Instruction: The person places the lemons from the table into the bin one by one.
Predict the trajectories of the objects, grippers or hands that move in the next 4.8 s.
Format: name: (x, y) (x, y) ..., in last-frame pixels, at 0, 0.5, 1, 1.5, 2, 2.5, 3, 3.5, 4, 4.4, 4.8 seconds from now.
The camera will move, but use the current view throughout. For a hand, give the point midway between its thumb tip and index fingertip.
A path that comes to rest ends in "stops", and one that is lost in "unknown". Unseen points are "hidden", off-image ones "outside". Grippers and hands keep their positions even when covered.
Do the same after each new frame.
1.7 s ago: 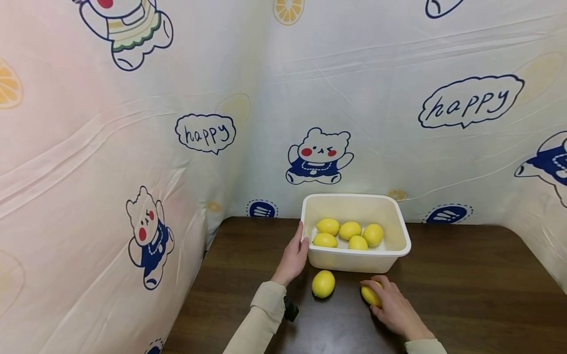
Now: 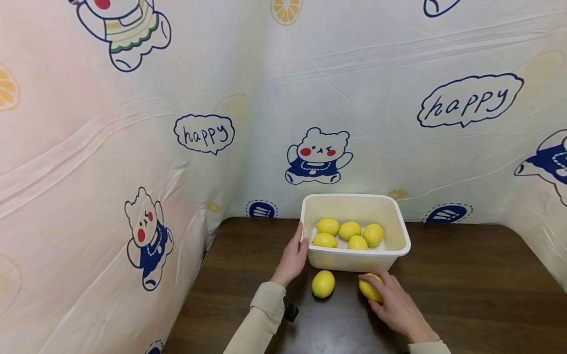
yellow lemon: (371, 287) (369, 283) (370, 277) (383, 262) (397, 249) (401, 237) (399, 233) (395, 230) (391, 232) (389, 234) (380, 246)
right hand: (357, 291) (354, 287) (354, 281) (366, 266) (380, 254) (383, 241) (384, 234) stops

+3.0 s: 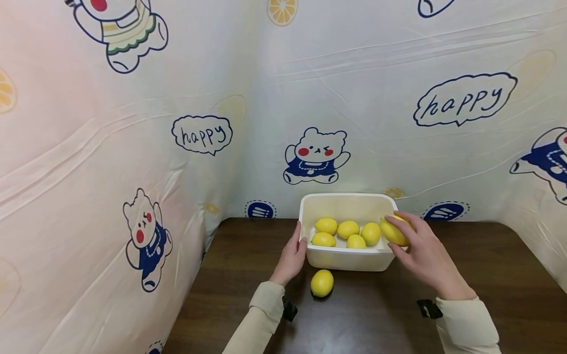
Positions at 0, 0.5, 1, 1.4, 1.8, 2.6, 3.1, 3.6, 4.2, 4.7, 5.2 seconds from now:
yellow lemon: (396, 231) (392, 229) (389, 230) (387, 232) (378, 245) stops
right hand: (382, 233) (379, 230) (375, 231) (374, 232) (378, 231) (376, 231) (375, 230) (364, 237) (334, 269) (323, 284) (316, 288)

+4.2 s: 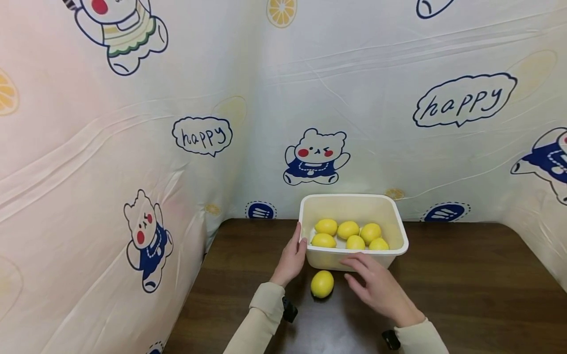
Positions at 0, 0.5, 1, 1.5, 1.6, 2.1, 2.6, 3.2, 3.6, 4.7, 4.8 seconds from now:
right hand: (334, 270) (323, 285) (316, 289) stops

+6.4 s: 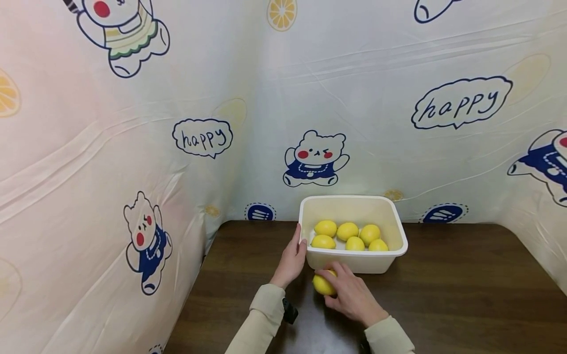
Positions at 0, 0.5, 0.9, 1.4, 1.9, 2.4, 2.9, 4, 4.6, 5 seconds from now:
yellow lemon: (325, 282) (326, 281) (326, 278) (329, 272) (333, 265) (335, 257) (336, 253) (347, 236) stops
right hand: (312, 286) (313, 284) (313, 280) (315, 275) (318, 267) (321, 259) (322, 255) (334, 237) stops

